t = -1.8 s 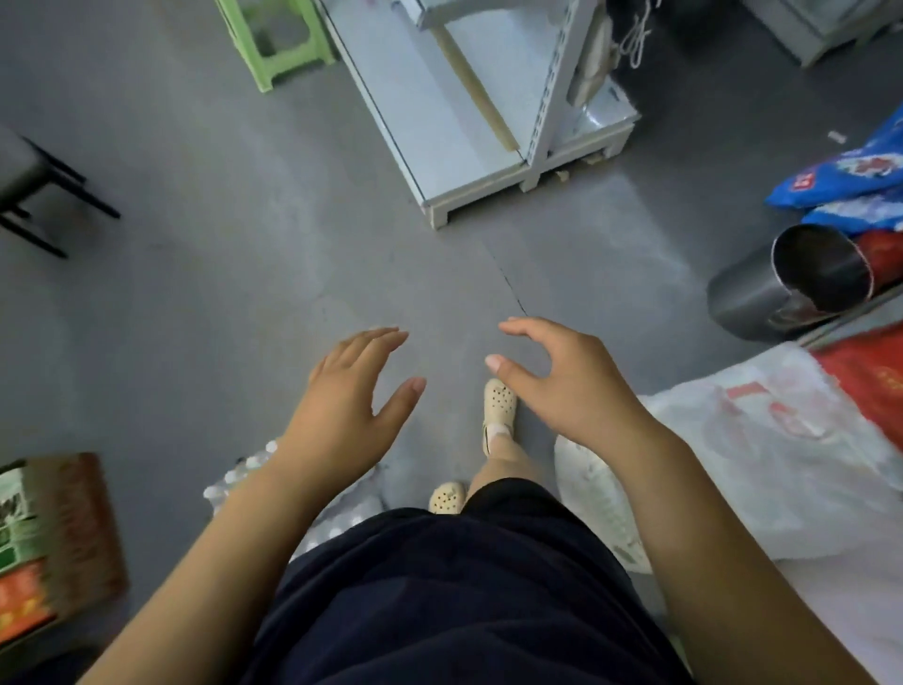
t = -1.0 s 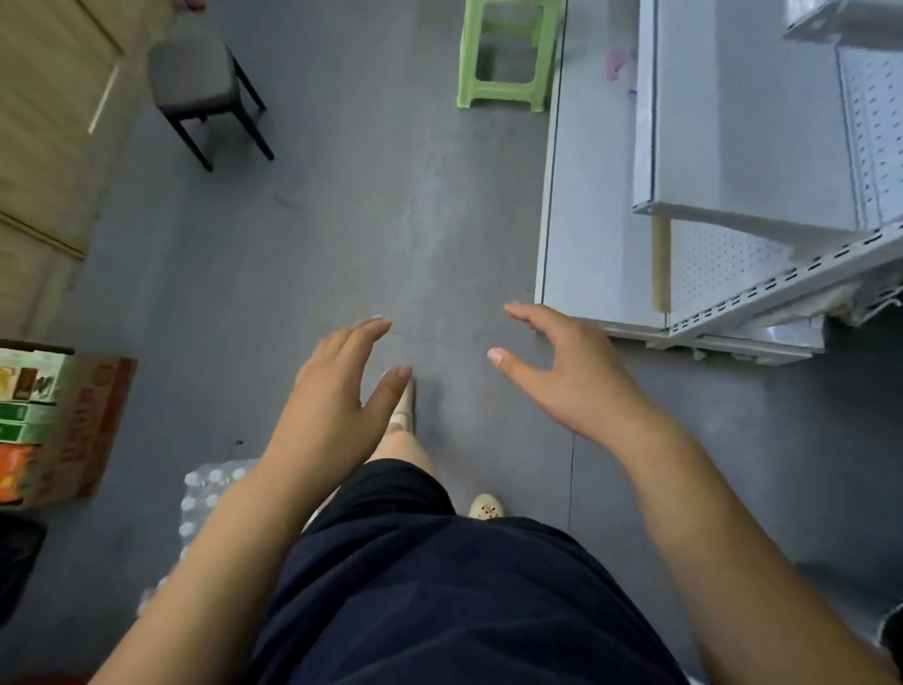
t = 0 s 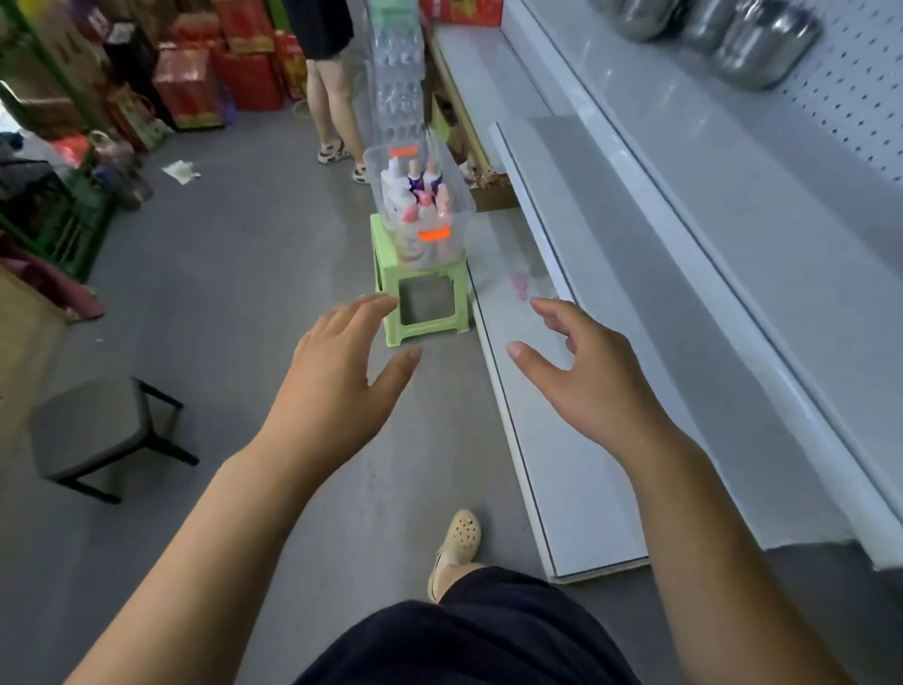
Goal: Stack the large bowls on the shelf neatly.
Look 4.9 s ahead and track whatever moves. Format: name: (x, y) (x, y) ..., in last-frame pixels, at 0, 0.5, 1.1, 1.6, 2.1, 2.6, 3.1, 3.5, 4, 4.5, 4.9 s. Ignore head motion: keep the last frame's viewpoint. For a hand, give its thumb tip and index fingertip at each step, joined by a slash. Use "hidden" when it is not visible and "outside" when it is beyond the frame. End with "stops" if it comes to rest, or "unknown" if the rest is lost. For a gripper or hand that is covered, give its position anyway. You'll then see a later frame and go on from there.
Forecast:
large steel bowl: (769, 40) (769, 40) (769, 40) (769, 40) (769, 40) (774, 24) (671, 40) (646, 49) (645, 42) stops
left hand: (415, 347)/(395, 297) (541, 171)/(531, 142) (613, 40)/(621, 18) (635, 38)/(635, 32) (627, 25)/(626, 27) (638, 37)/(633, 40) outside/(643, 10) (629, 2)/outside (628, 34)/outside (633, 22)/outside (633, 31)/outside
right hand: (514, 345)/(531, 299) (617, 174)/(644, 139) (661, 75)/(705, 59) (662, 64)/(707, 55) (724, 20)/(762, 23) (738, 13)/(750, 24) (645, 37)/(666, 40) (628, 56)/(651, 47) (689, 17)/(696, 16) outside outside

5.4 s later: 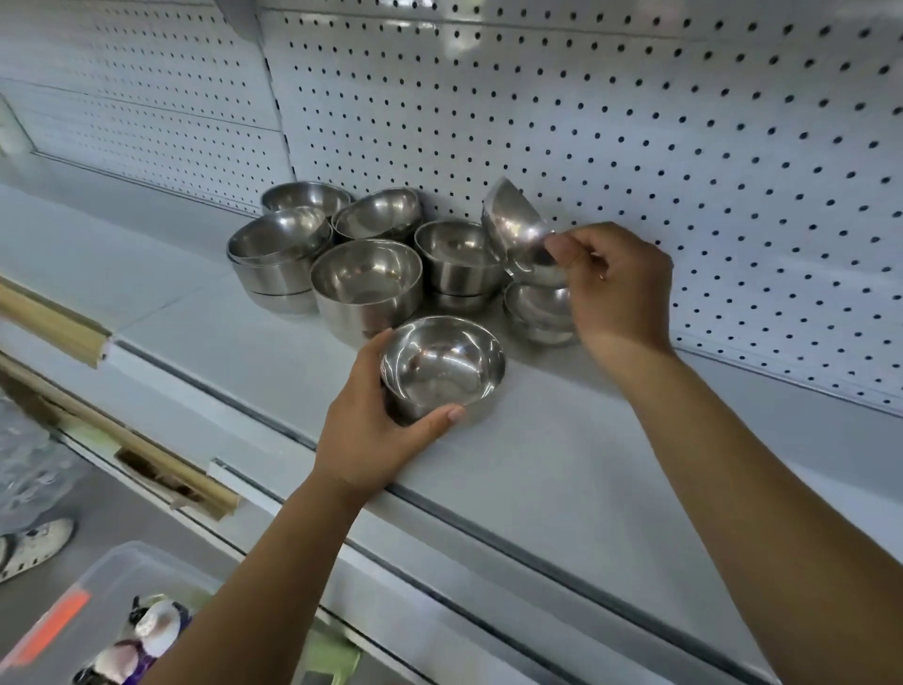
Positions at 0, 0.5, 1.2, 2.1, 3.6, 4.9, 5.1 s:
large steel bowl: (442, 369) (442, 369) (438, 370) (444, 368) (445, 409) stops
large steel bowl: (460, 256) (460, 256) (460, 256) (460, 253) (442, 341) stops
small shallow steel bowl: (519, 233) (639, 362) (632, 349) (652, 357) stops
left hand: (460, 413)/(406, 334) (458, 413)/(402, 331) (456, 409)/(399, 327) (451, 396)/(395, 321) (366, 342)/(404, 363) (361, 319)/(331, 277) (365, 318)/(345, 285)
right hand: (553, 236)/(551, 251) (628, 387)/(633, 400) (616, 348)/(623, 347) (476, 275)/(493, 257) (482, 373)/(495, 347) (423, 417)/(507, 326) (426, 421)/(498, 332)

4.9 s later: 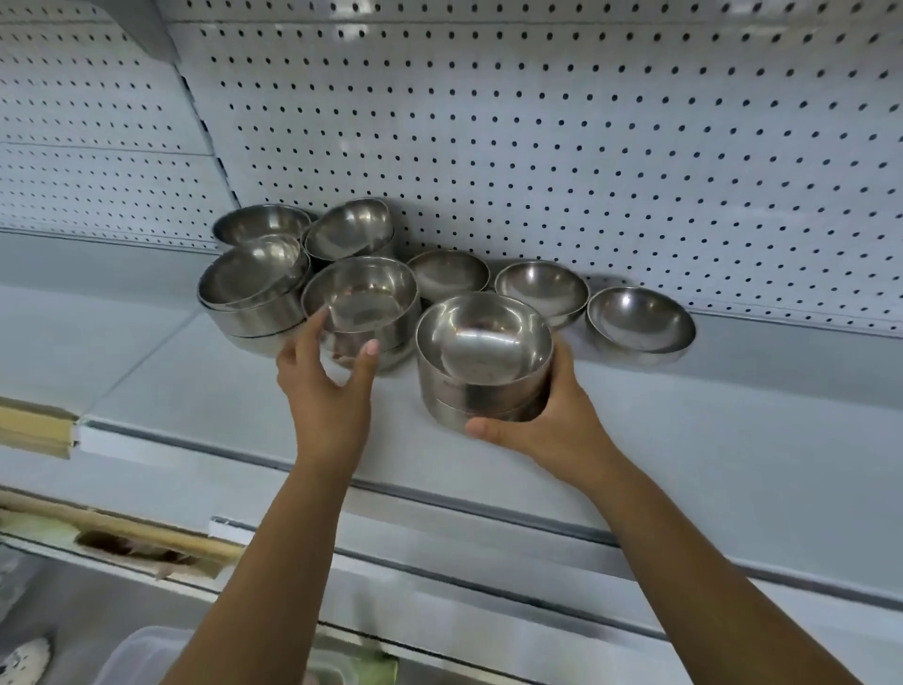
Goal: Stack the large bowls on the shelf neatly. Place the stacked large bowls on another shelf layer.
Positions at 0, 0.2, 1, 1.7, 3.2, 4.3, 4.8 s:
large steel bowl: (484, 350) (477, 352) (475, 370) (475, 393) hidden hidden hidden
large steel bowl: (361, 304) (361, 302) (458, 272) (486, 320) hidden hidden hidden
left hand: (373, 344)/(331, 308) (375, 342)/(345, 312) (418, 317)/(404, 287) (449, 358)/(423, 274) unknown

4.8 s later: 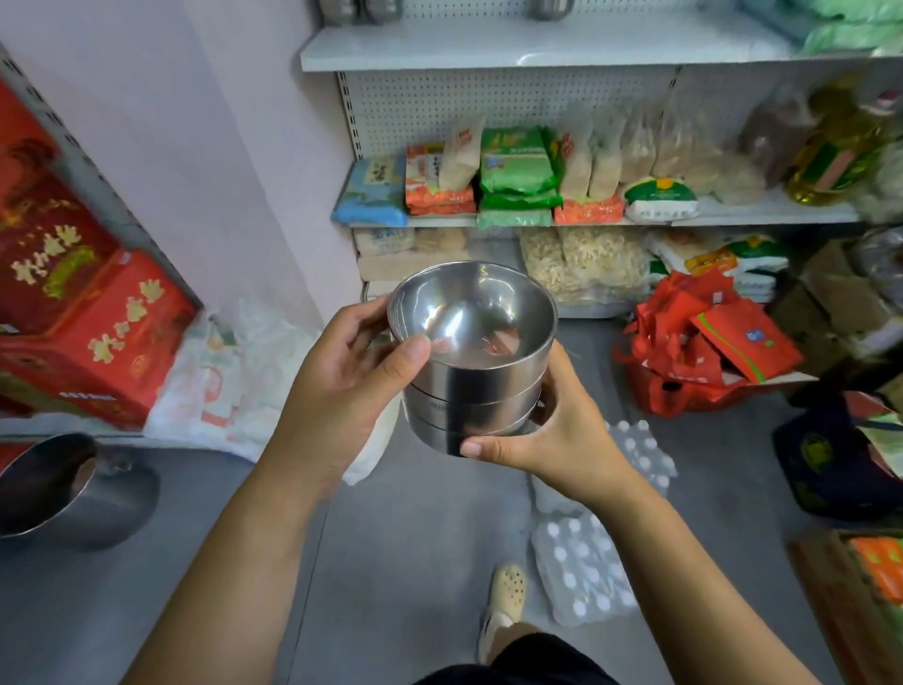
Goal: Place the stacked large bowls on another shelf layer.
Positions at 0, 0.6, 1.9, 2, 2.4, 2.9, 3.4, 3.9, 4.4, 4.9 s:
large steel bowl: (467, 432) (503, 217) (588, 5) (599, 5) (612, 13) (610, 11) (603, 4) (600, 5) (600, 5) hidden
large steel bowl: (473, 414) (505, 199) outside outside (614, 3) (613, 0) outside outside outside hidden
large steel bowl: (473, 332) (501, 151) outside outside outside outside outside outside outside hidden
left hand: (417, 349)/(410, 303) (486, 129)/(467, 117) outside outside outside outside outside outside (518, 39)/(502, 33) (415, 120)/(387, 127)
right hand: (466, 449)/(506, 327) (506, 217)/(522, 147) (583, 6)/outside (594, 5)/outside (603, 9)/outside (601, 2)/outside (594, 1)/outside (601, 6)/outside (548, 28)/(546, 16) (434, 104)/(420, 96)

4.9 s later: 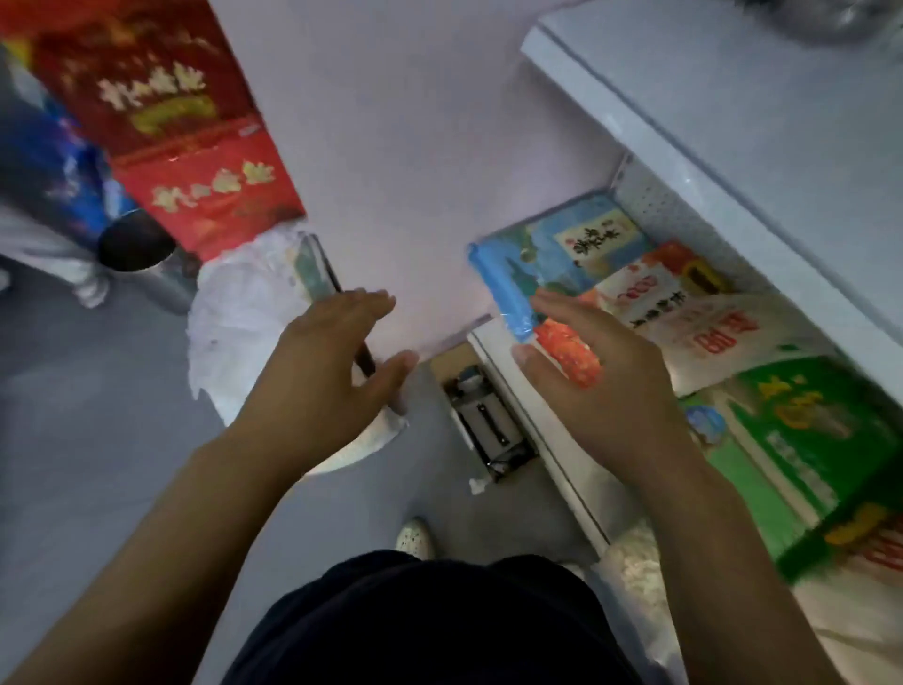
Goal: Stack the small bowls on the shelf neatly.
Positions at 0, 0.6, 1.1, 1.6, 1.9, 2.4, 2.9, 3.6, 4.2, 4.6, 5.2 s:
left hand: (412, 358)/(392, 303) outside outside outside unknown
right hand: (518, 353)/(526, 304) (34, 471)/(12, 427) outside outside outside unknown

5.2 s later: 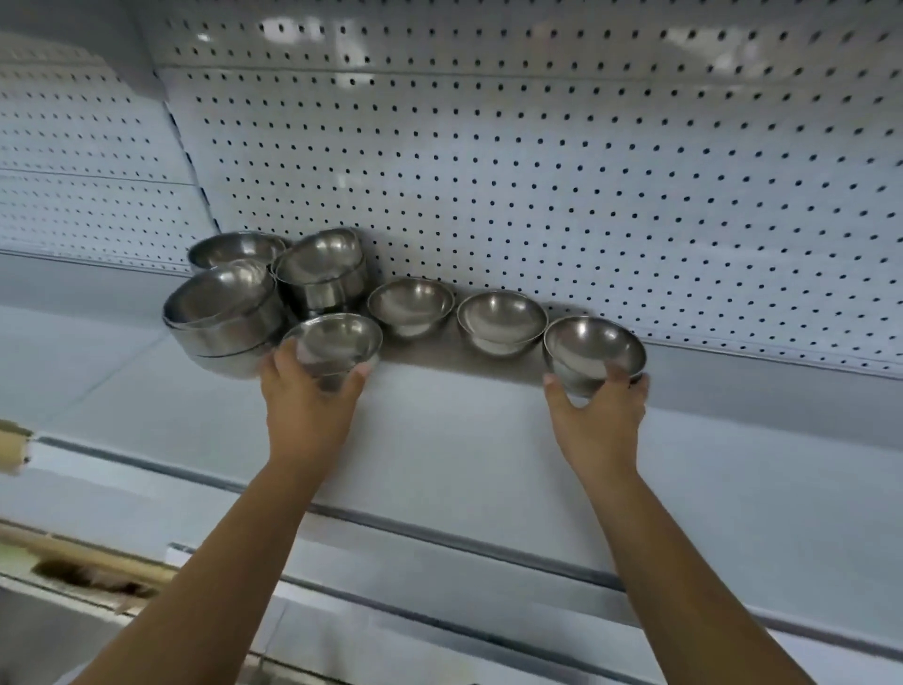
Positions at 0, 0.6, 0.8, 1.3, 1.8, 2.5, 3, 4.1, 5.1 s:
small shallow steel bowl: (594, 353) (559, 325) (474, 325) (404, 343) (390, 350) (396, 351) (408, 359) (465, 396) (492, 388)
small shallow steel bowl: (333, 347) (356, 353) (370, 359) (386, 390) (390, 395) (397, 395) (414, 404) (461, 415) (485, 403)
small shallow steel bowl: (502, 322) (502, 322) (502, 322) (502, 322) (502, 322) (505, 322) (470, 306) (471, 352) (500, 346)
left hand: (373, 368)/(299, 337) (323, 349)/(293, 338) (308, 355)/(294, 345) (327, 355)/(325, 337) (371, 372)/(350, 336) (382, 392)/(351, 339) (387, 397)/(366, 343) (388, 399)/(402, 367) (403, 332)/(389, 311)
right hand: (549, 374)/(606, 358) (538, 367)/(570, 342) (466, 368)/(492, 335) (389, 385)/(420, 353) (402, 376)/(440, 331) (488, 345)/(513, 338) (461, 349)/(497, 326) (427, 418)/(511, 331) (450, 401)/(539, 330)

